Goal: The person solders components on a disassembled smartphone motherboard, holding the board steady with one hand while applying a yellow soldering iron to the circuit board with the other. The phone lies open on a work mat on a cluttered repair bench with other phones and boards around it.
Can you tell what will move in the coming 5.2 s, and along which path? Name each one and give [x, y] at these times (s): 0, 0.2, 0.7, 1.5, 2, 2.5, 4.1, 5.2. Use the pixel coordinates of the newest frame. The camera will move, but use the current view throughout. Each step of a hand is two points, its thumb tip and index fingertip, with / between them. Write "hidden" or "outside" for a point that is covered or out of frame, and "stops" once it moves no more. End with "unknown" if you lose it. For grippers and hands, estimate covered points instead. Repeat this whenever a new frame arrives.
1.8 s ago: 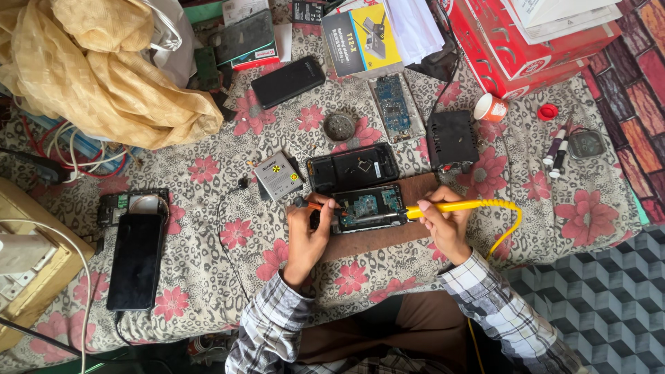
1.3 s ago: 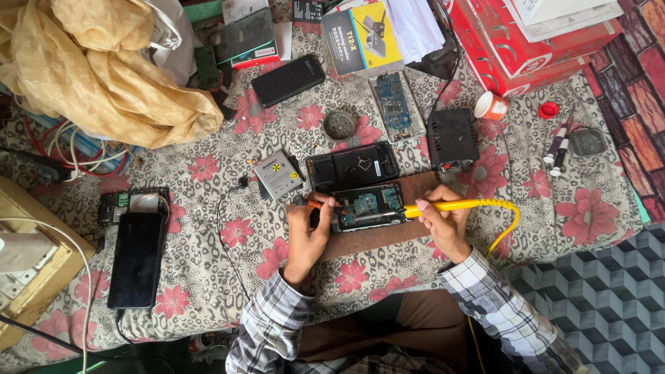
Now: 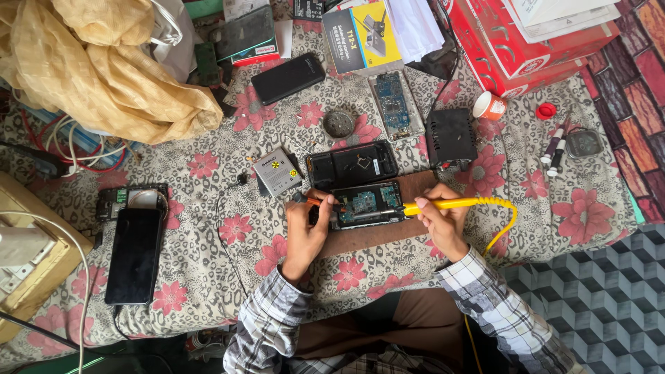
yellow soldering iron: [437, 205] [442, 201] [448, 191] [450, 201] stops
right hand: [421, 200]/[426, 204] [428, 196]/[432, 200] [437, 184]/[437, 186] [438, 192]/[443, 203] [432, 193]/[440, 204] stops

